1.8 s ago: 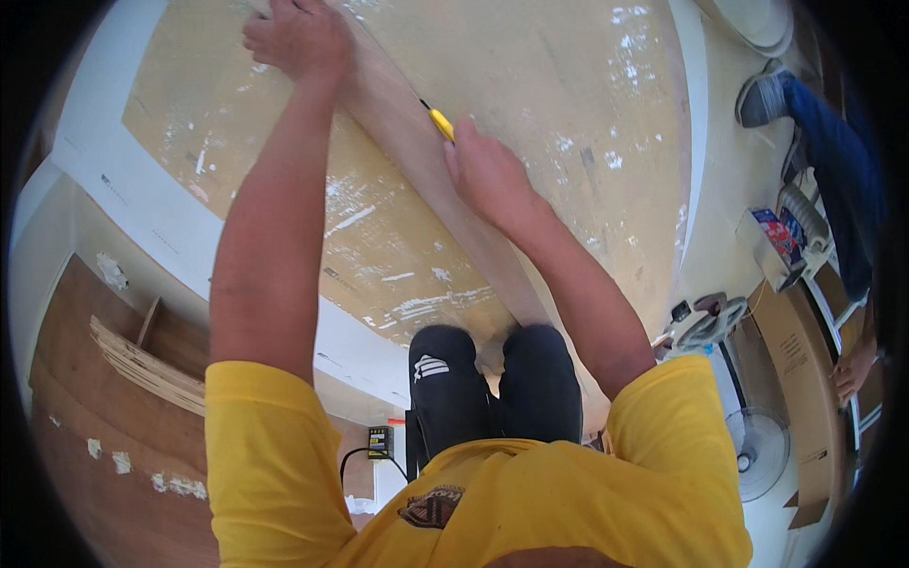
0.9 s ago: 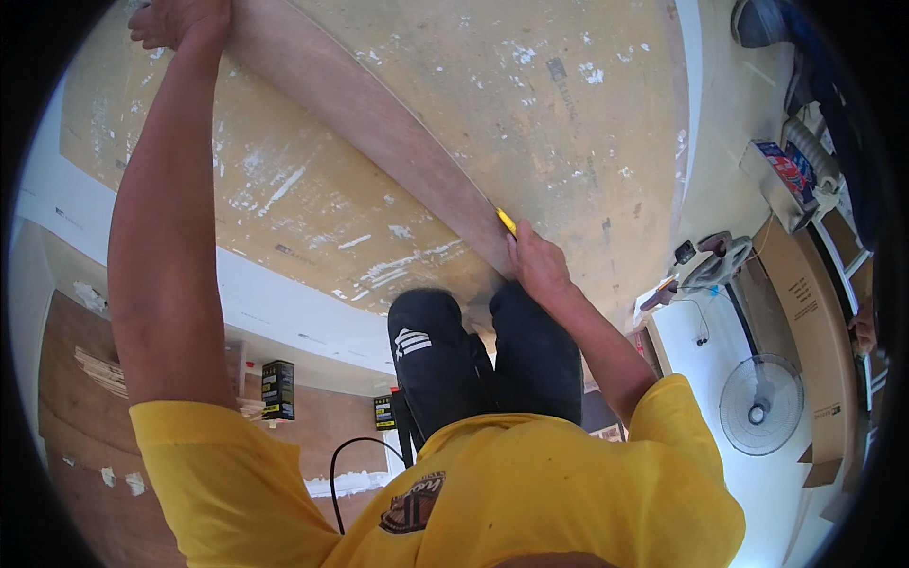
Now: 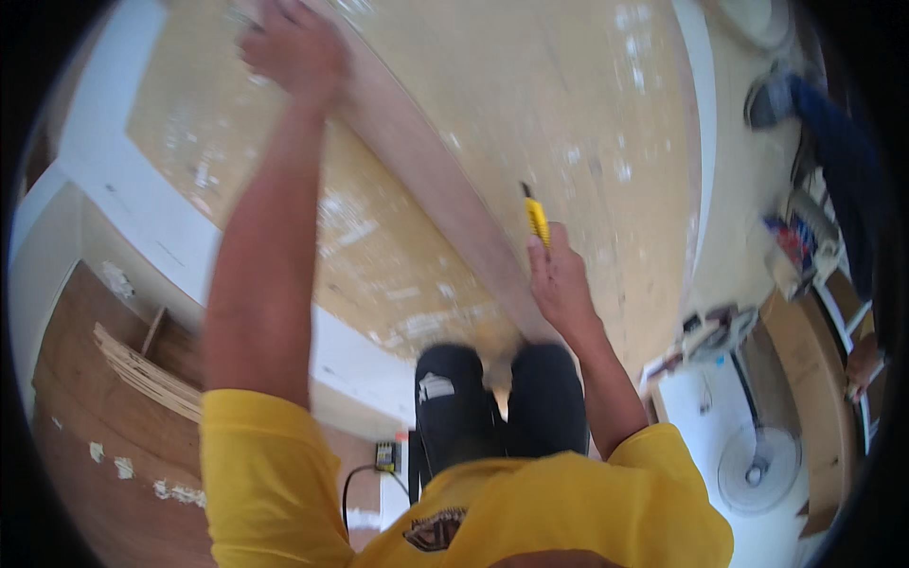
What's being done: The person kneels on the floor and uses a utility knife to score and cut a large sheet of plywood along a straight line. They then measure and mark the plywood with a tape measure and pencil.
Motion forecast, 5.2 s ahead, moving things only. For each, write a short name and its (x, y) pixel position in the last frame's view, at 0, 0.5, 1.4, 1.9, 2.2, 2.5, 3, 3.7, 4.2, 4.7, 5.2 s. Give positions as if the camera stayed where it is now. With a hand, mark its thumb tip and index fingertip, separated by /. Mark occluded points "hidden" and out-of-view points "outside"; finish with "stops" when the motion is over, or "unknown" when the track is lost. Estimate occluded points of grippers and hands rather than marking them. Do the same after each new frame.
yellow utility knife: (538, 220) outside outside (449, 139) (505, 230) (531, 281) (541, 275) outside outside (365, 31) (492, 207)
left hand: outside (311, 13)/(279, 5) (306, 9)/(280, 1) (295, 0)/outside outside outside outside (314, 17)/(282, 6) (313, 12)/(281, 2) (305, 10)/outside outside
right hand: (533, 241)/(543, 242) outside outside (456, 164)/(473, 164) (508, 250)/(523, 249) (531, 298)/(543, 299) (541, 289)/(554, 284) outside outside (380, 53)/(396, 53) (497, 229)/(509, 229)

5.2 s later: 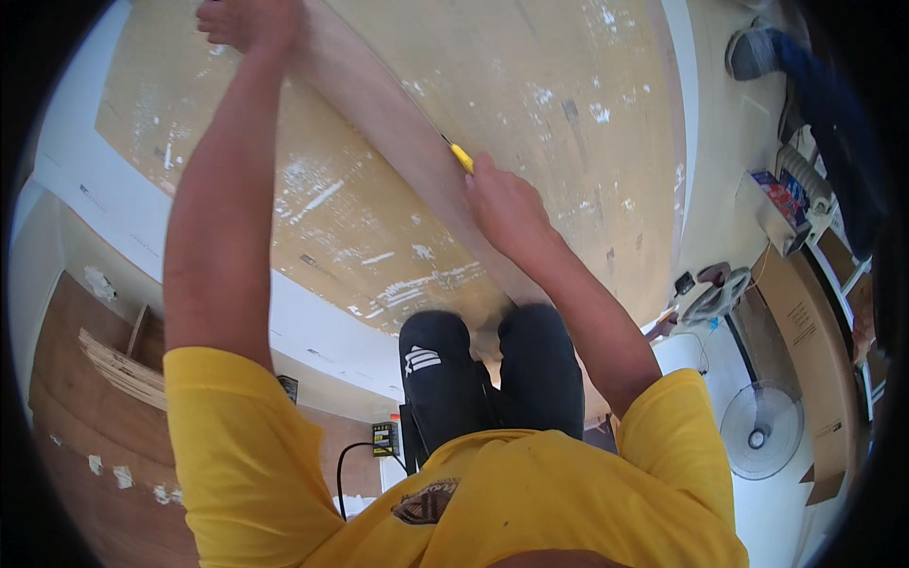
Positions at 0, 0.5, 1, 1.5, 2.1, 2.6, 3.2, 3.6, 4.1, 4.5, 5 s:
yellow utility knife: (463, 158) (517, 245) (505, 156) hidden outside (334, 1) (478, 179) (526, 257) outside hidden outside
right hand: (469, 180)/(483, 180) (520, 264)/(530, 265) (498, 184)/(514, 183) outside outside (346, 21)/(365, 17) (484, 202)/(499, 201) (527, 274)/(537, 273) outside outside outside

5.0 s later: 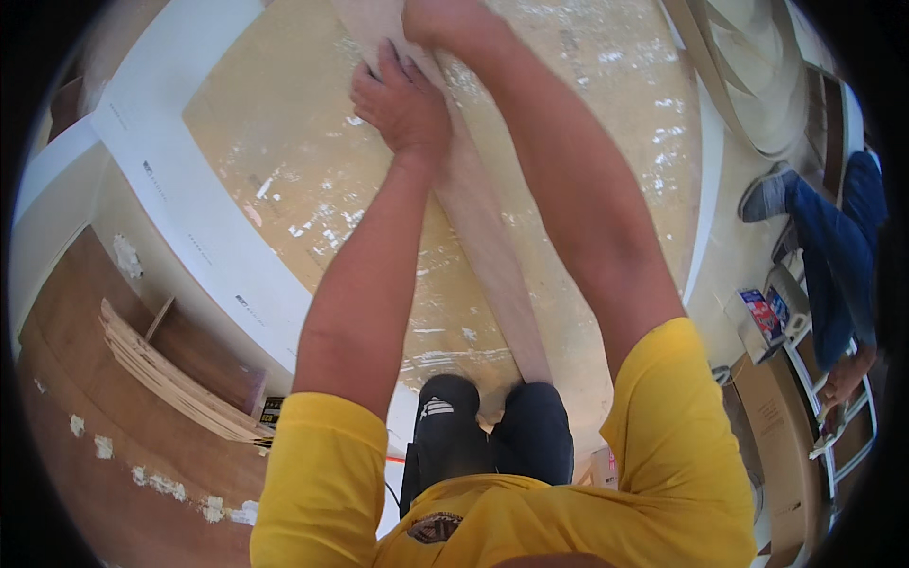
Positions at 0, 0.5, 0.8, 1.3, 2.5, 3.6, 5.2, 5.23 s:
yellow utility knife: (439, 64) (493, 193) (533, 312) (676, 202) (636, 104) outside (641, 123) (660, 124)
left hand: (412, 64)/(384, 43) (395, 52)/(372, 34) (388, 46)/(362, 31) (396, 53)/(372, 35) (410, 67)/(380, 44) (413, 73)/(384, 47) (408, 77)/(381, 54) (407, 76)/(379, 54)
right hand: (413, 25)/(422, 18) (504, 225)/(515, 224) (532, 329)/(543, 328) (671, 211)/(681, 209) (624, 117)/(627, 118) outside (635, 125)/(639, 126) (647, 119)/(654, 119)

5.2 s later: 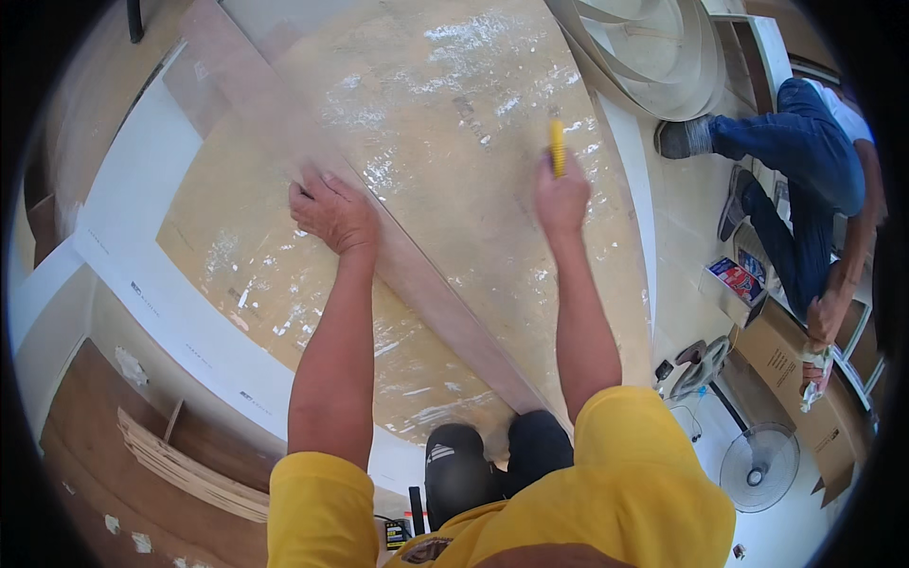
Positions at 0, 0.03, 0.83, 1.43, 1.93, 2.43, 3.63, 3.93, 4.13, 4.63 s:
yellow utility knife: (557, 148) (576, 142) (712, 118) (524, 372) (505, 362) (508, 347) (571, 392) (583, 401) stops
long narrow plywood straightedge strip: (426, 291) (426, 291) (426, 291) (455, 314) (482, 331) (498, 301) (582, 339) (597, 318) stops
narrower tan sheet piece with white scuffs: (391, 362) (391, 362) (391, 362) (391, 362) (391, 362) (391, 362) (391, 362) (391, 362) (476, 360) (505, 411)
large tan sheet with white scuffs: (511, 227) (511, 227) (550, 215) (610, 411) stops
left hand: (337, 175)/(309, 159) (336, 174)/(308, 159) (330, 169)/(301, 155) (321, 156)/(293, 145) (368, 268)/(344, 248) (429, 389)/(405, 381) (420, 378)/(402, 369) (412, 391)/(400, 380) (402, 406)/(390, 397) (409, 420)/(407, 409)
right hand: (545, 157)/(550, 156) (556, 147)/(563, 144) (682, 132)/(688, 123) (506, 377)/(528, 359) (489, 377)/(516, 358) (491, 364)/(518, 348) (577, 412)/(592, 408) (534, 452)/(544, 449) (518, 453)/(521, 452) (543, 491)/(547, 480)

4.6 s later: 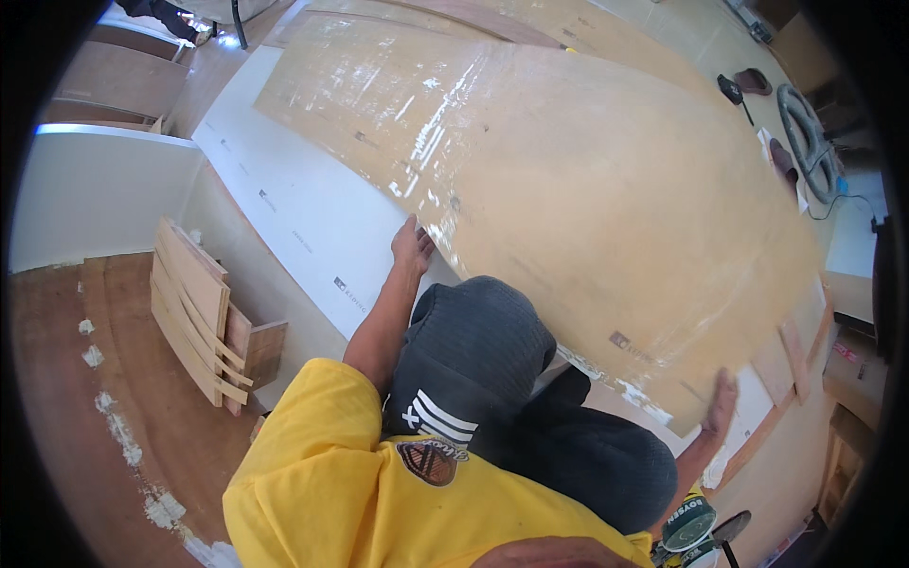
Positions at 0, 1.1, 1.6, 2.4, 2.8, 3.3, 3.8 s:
narrower tan sheet piece with white scuffs: (561, 199) (556, 213) (526, 200) (440, 209) (449, 200) (446, 198) (375, 157)
left hand: (417, 217)/(423, 221) (450, 242)/(455, 251) (451, 246)/(459, 253) (355, 251)/(371, 253) (424, 285)/(455, 290) (373, 245)/(397, 243) (258, 222)/(283, 213)
right hand: (724, 373)/(724, 359) (753, 421)/(759, 406) (716, 413)/(728, 401) (579, 342)/(574, 340) (574, 317)/(566, 313) (585, 266)/(565, 263) (470, 304)/(461, 304)

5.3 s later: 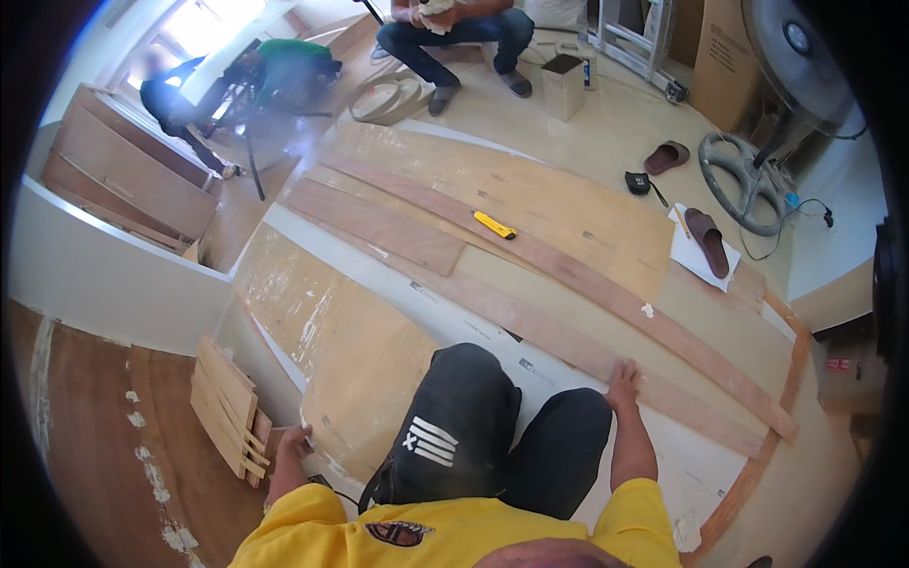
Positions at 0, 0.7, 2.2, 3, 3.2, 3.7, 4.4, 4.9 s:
yellow utility knife: (494, 224) (494, 224) (494, 224) (486, 220) (483, 220) (560, 222) (628, 242) (629, 276)
long narrow plywood straightedge strip: (547, 258) (547, 258) (547, 258) (477, 217) (473, 217) (540, 214) (607, 234) (589, 273)
left hand: (311, 427)/(314, 425) (453, 362)/(422, 343) (470, 382)/(429, 352) (478, 377)/(438, 350) (475, 375)/(432, 347) (456, 311)/(438, 299) (453, 272)/(433, 259) (436, 281)/(426, 270)
right hand: (595, 397)/(621, 360) (612, 408)/(624, 375) (590, 306)/(597, 282) (503, 255)/(496, 218) (504, 249)/(493, 214) (572, 254)/(566, 217) (637, 276)/(635, 240) (638, 318)/(634, 281)

